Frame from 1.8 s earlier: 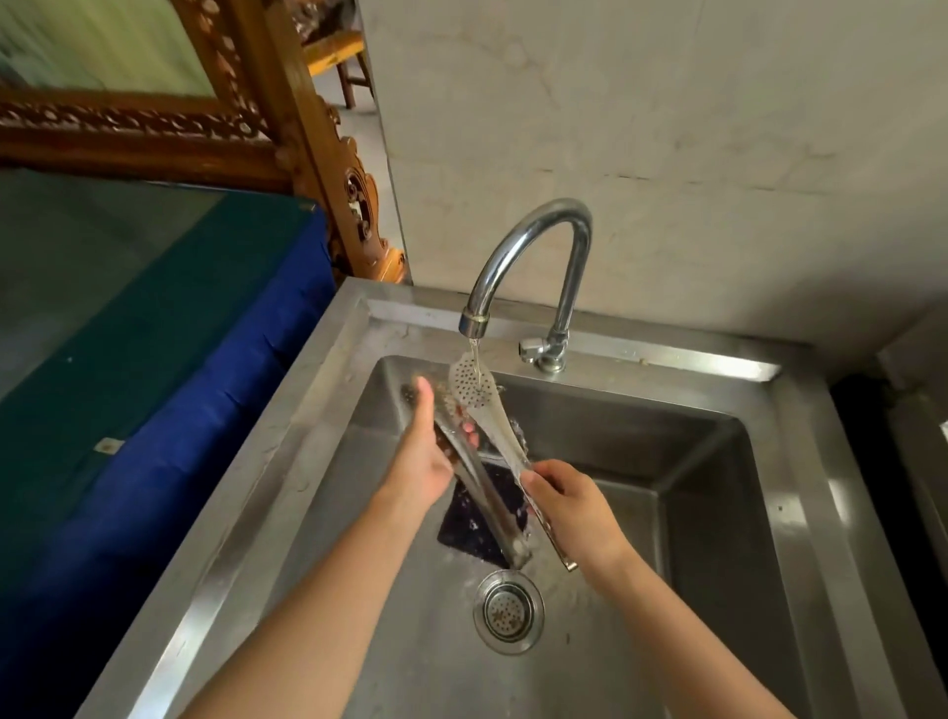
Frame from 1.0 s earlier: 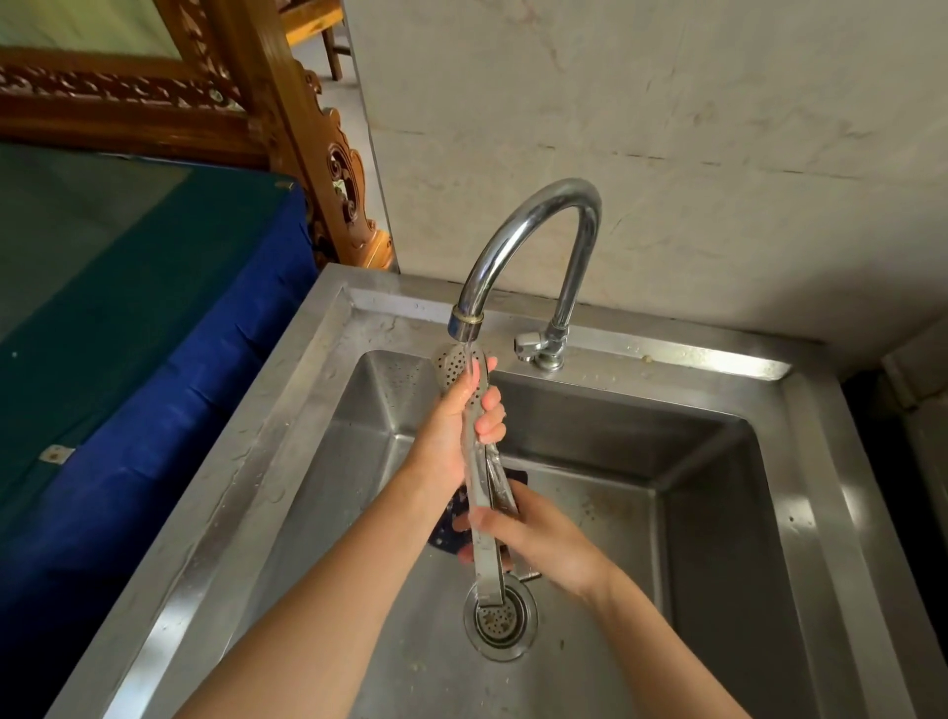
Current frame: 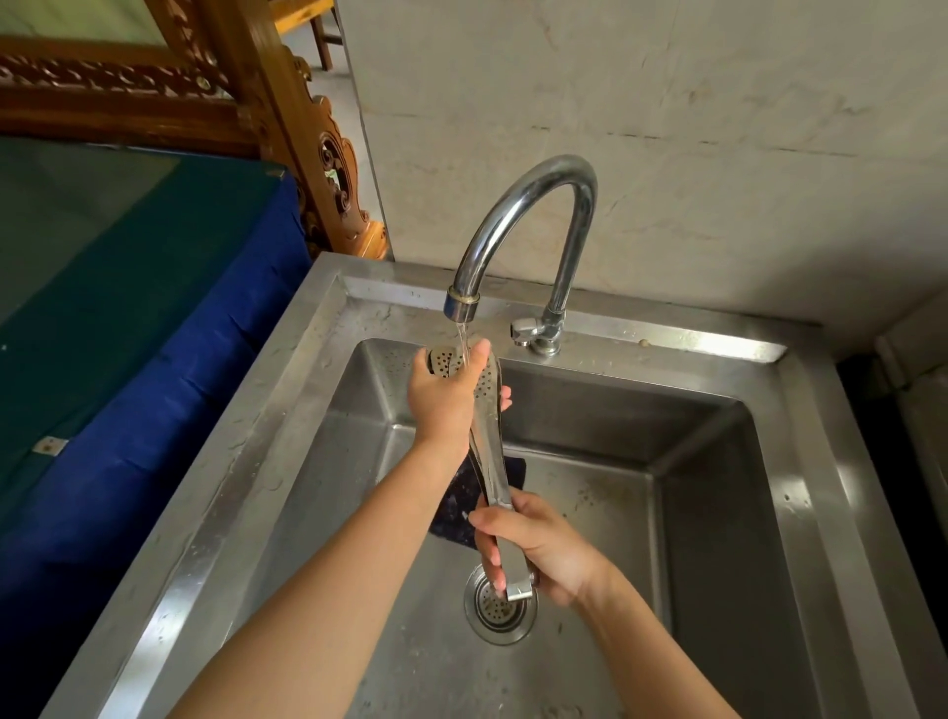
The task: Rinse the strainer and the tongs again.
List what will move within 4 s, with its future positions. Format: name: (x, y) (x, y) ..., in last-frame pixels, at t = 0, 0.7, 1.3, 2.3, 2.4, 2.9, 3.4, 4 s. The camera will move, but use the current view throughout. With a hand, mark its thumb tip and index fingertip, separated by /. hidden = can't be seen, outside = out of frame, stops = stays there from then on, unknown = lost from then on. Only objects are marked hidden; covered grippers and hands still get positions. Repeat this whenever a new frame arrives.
perforated steel tongs: (492, 467) (445, 357) (483, 391) (490, 436) (496, 430) (465, 356) (454, 384) (498, 428)
perforated steel tongs: (489, 463) (439, 357) (480, 391) (487, 436) (493, 430) (462, 356) (452, 384) (496, 427)
left hand: (485, 341)/(453, 348) (444, 299)/(460, 310) (485, 303)/(477, 302) (508, 334)/(470, 333) (485, 317)/(497, 344) (453, 251)/(473, 269) (433, 271)/(459, 285) (507, 339)/(533, 350)
right hand: (469, 520)/(489, 537) (444, 410)/(477, 392) (487, 462)/(492, 460) (462, 477)/(479, 493) (468, 475)/(492, 489) (449, 406)/(457, 411) (460, 428)/(440, 457) (490, 459)/(476, 506)

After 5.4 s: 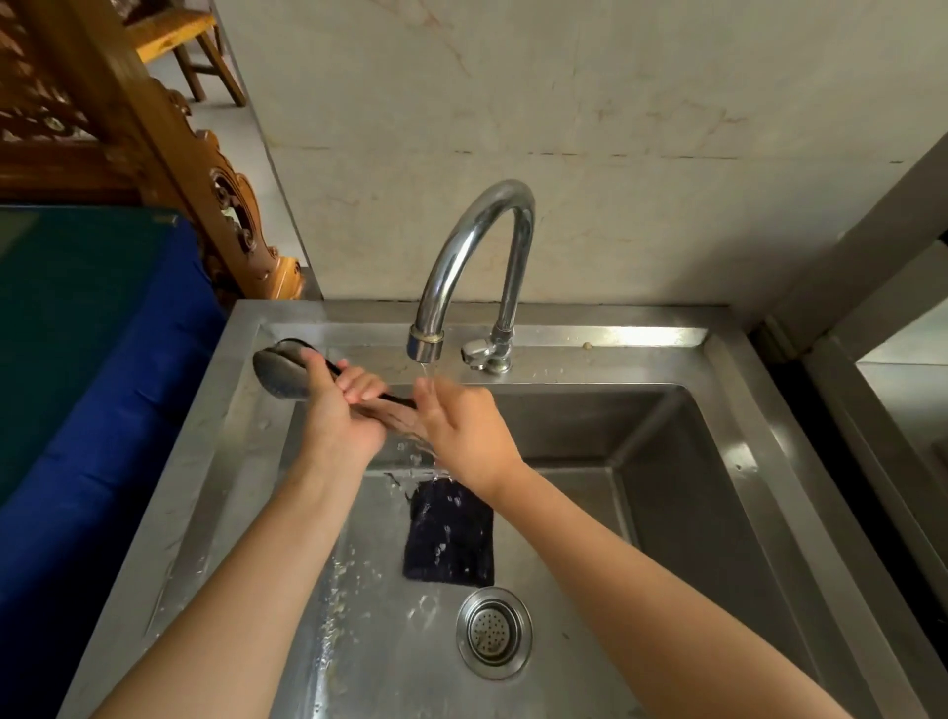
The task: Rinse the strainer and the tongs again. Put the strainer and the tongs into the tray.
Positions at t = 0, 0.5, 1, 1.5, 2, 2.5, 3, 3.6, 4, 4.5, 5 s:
perforated steel tongs: (378, 408) (442, 489) (446, 531) (524, 521) outside outside outside outside outside outside outside
perforated steel tongs: (375, 408) (447, 489) (452, 530) (536, 519) outside outside (679, 551) (835, 389) outside outside outside
left hand: (305, 341)/(344, 366) (443, 410)/(455, 431) (459, 456)/(471, 474) (552, 446)/(554, 456) outside outside (650, 541)/(628, 444) (797, 411)/(746, 338) outside outside outside
right hand: (417, 382)/(428, 425) (483, 348)/(475, 380) (477, 363)/(485, 398) (604, 494)/(602, 518) outside outside outside outside outside outside outside

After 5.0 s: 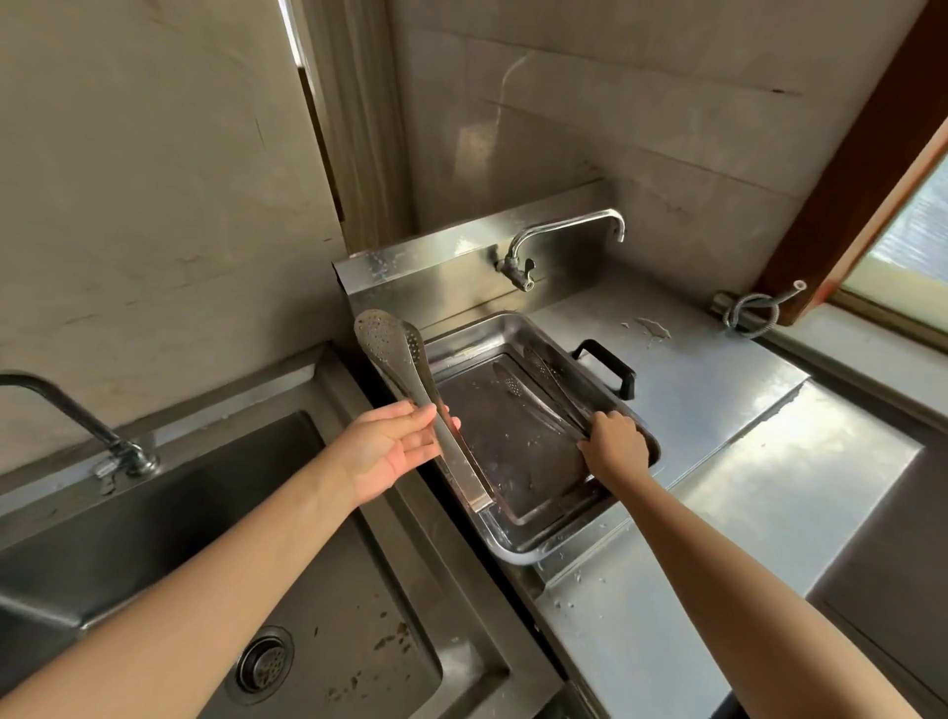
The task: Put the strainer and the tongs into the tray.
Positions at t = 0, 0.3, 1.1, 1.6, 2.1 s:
perforated steel tongs: (427, 408) (435, 413) (493, 359) (486, 449) (480, 460)
left hand: (436, 413)/(445, 402) (447, 419)/(457, 405) (444, 409)/(438, 383) (451, 477)/(428, 451) (446, 481)/(424, 451)
right hand: (584, 435)/(593, 426) (587, 439)/(603, 425) (514, 386)/(521, 372) (518, 463)/(533, 456) (514, 481)/(534, 478)

